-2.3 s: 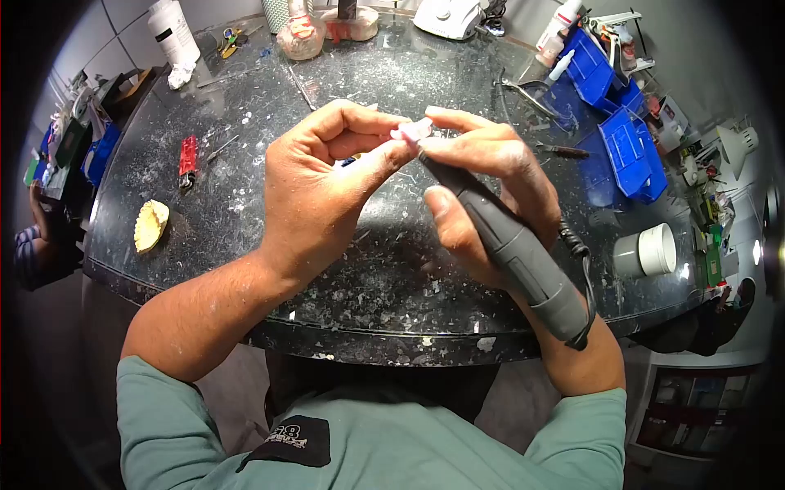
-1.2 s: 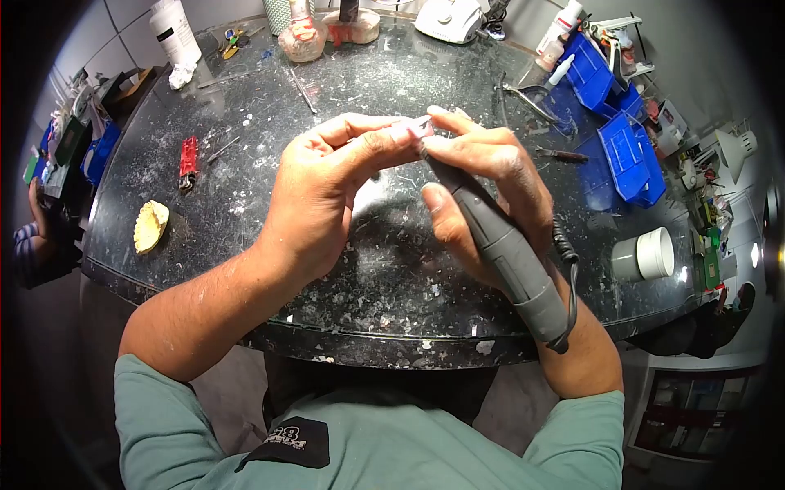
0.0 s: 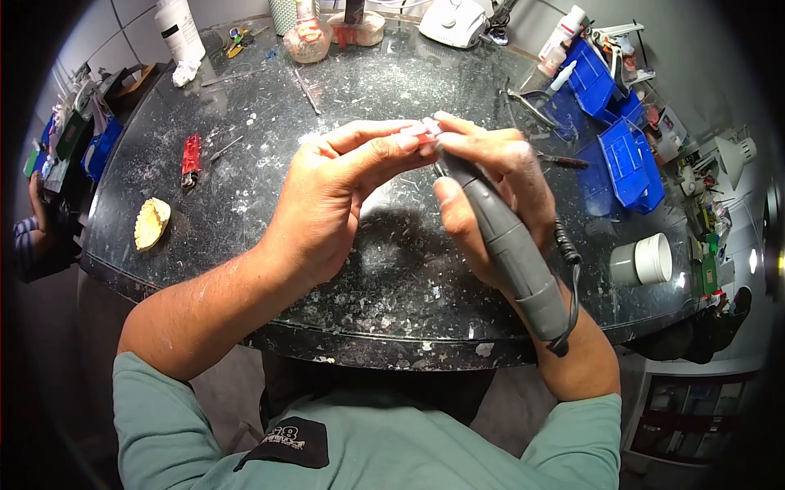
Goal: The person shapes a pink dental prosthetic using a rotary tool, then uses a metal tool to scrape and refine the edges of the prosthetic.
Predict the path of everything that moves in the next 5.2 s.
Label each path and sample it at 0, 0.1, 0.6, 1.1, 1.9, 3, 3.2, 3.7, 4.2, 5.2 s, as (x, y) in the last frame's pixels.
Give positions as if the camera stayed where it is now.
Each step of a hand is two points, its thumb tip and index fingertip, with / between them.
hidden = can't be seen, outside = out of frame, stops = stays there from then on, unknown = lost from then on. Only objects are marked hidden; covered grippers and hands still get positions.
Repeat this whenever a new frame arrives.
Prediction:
left hand: (403, 142)/(421, 129) (401, 139)/(417, 127) (409, 142)/(417, 120) (415, 148)/(420, 126) (417, 145)/(422, 124) (419, 147)/(423, 123) (414, 146)/(418, 123) (408, 152)/(400, 141) (408, 151)/(397, 144) (410, 146)/(395, 134)

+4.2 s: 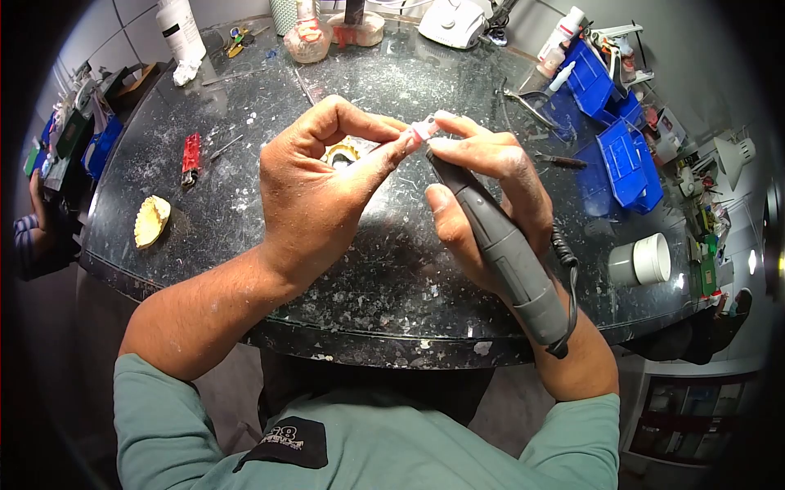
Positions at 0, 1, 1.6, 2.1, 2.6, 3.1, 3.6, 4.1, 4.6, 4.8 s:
pink dental prosthetic: (422, 130) (424, 131) (429, 137) (427, 134) (423, 132) (421, 132) (422, 131) (431, 138) (441, 142) (430, 134)
grey rotary tool: (503, 245) (511, 242) (523, 229) (528, 221) (524, 221) (520, 222) (521, 225) (538, 207) (534, 219) (516, 230)
left hand: (406, 149)/(395, 142) (408, 144)/(393, 132) (409, 141)/(423, 112) (410, 144)/(419, 109) (410, 146)/(418, 110) (412, 148)/(418, 110) (413, 149)/(413, 116) (422, 160)/(422, 116) (422, 159)/(421, 136) (415, 152)/(412, 136)
right hand: (444, 192)/(448, 151) (448, 194)/(454, 142) (446, 168)/(466, 129) (464, 177)/(471, 132) (457, 177)/(467, 136) (448, 181)/(458, 142) (451, 178)/(461, 141) (460, 152)/(476, 111) (463, 155)/(495, 107) (449, 182)/(473, 128)

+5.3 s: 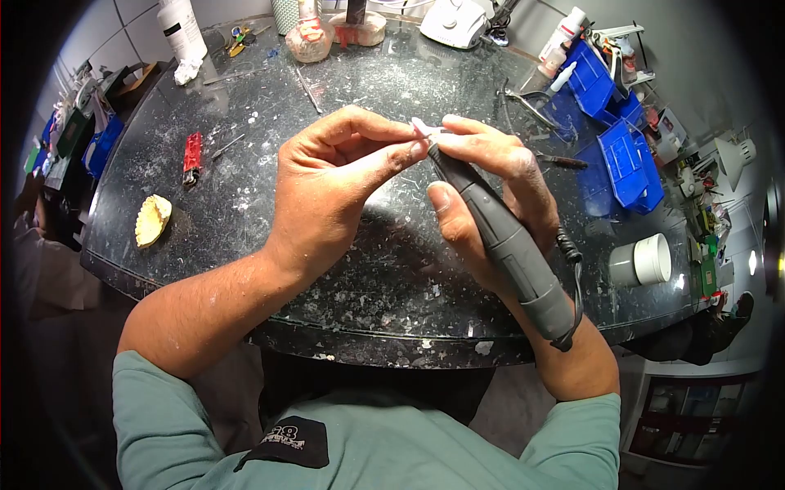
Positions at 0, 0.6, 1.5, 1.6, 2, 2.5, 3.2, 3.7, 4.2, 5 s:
pink dental prosthetic: (430, 132) (430, 132) (429, 132) (429, 131) (442, 145) (421, 126) (415, 129) (418, 133) (424, 137) (416, 140)
grey rotary tool: (507, 239) (508, 238) (517, 239) (517, 239) (537, 215) (544, 217) (519, 237) (521, 238) (515, 244) (518, 232)
right hand: (439, 195)/(450, 144) (444, 192)/(454, 142) (448, 196)/(457, 144) (448, 190)/(460, 139) (458, 158)/(478, 117) (466, 165)/(483, 109) (447, 192)/(463, 145) (450, 191)/(463, 145) (435, 207)/(442, 157) (445, 192)/(454, 147)

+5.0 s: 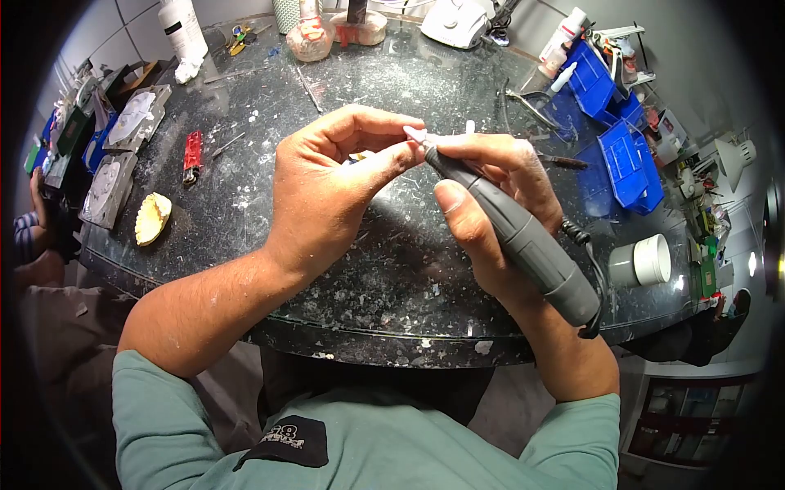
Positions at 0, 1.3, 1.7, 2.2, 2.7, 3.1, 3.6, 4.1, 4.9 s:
pink dental prosthetic: (416, 138) (413, 130) (433, 130) (417, 131) (419, 129) (412, 134) (423, 148) (428, 138) (418, 130)
grey rotary tool: (518, 230) (523, 220) (530, 228) (532, 225) (522, 231) (516, 235) (534, 211) (544, 211) (550, 209)
left hand: (414, 150)/(417, 128) (415, 145)/(411, 123) (430, 153)/(419, 109) (416, 146)/(418, 128) (417, 149)/(411, 120) (414, 153)/(409, 124) (418, 162)/(422, 135) (429, 157)/(426, 125) (414, 149)/(411, 122)
right hand: (445, 190)/(454, 146) (444, 169)/(473, 125) (457, 159)/(480, 120) (465, 174)/(478, 130) (452, 179)/(465, 141) (443, 190)/(453, 152) (456, 162)/(474, 122) (471, 157)/(489, 117) (493, 162)/(483, 134)

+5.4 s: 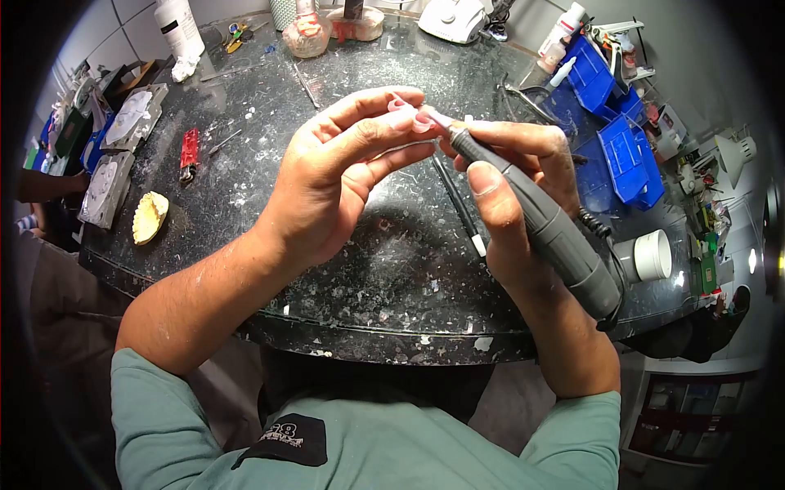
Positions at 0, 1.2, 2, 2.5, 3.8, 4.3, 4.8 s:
pink dental prosthetic: (411, 114) (409, 108) hidden hidden (430, 145) (417, 147) (431, 130)
grey rotary tool: (543, 220) (528, 228) (528, 229) (531, 229) (512, 213) (498, 217) (519, 209)
right hand: (474, 170)/(483, 130) (453, 184)/(459, 142) (456, 181)/(468, 137) (462, 179)/(473, 137) (449, 158)/(462, 115) (428, 169)/(445, 129) (460, 152)/(477, 107)

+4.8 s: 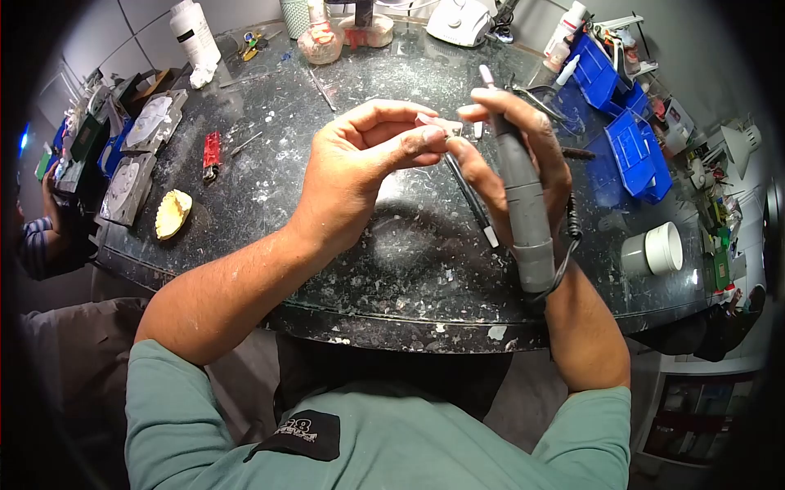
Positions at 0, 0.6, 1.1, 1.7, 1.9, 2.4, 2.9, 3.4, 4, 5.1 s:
pink dental prosthetic: (439, 125) (427, 122) (423, 123) (429, 119) (427, 120) (430, 120) (440, 126) stops
grey rotary tool: (522, 194) (513, 211) (490, 220) (507, 217) (500, 216) (508, 219) (522, 209) (541, 206) (528, 213) (553, 211)
left hand: (431, 133)/(436, 118) (417, 131)/(419, 123) (414, 130)/(416, 124) (413, 129)/(421, 116) (415, 132)/(418, 112) (419, 132)/(422, 113) (421, 129)/(437, 105) (428, 137)/(441, 106) (431, 142)/(438, 111) (432, 144)/(432, 106)
right hand: (466, 144)/(479, 102) (460, 163)/(460, 130) (436, 175)/(438, 138) (442, 171)/(452, 131) (439, 174)/(441, 135) (441, 180)/(445, 137) (454, 148)/(474, 112) (475, 158)/(484, 123) (457, 170)/(464, 135) (474, 166)/(477, 133)

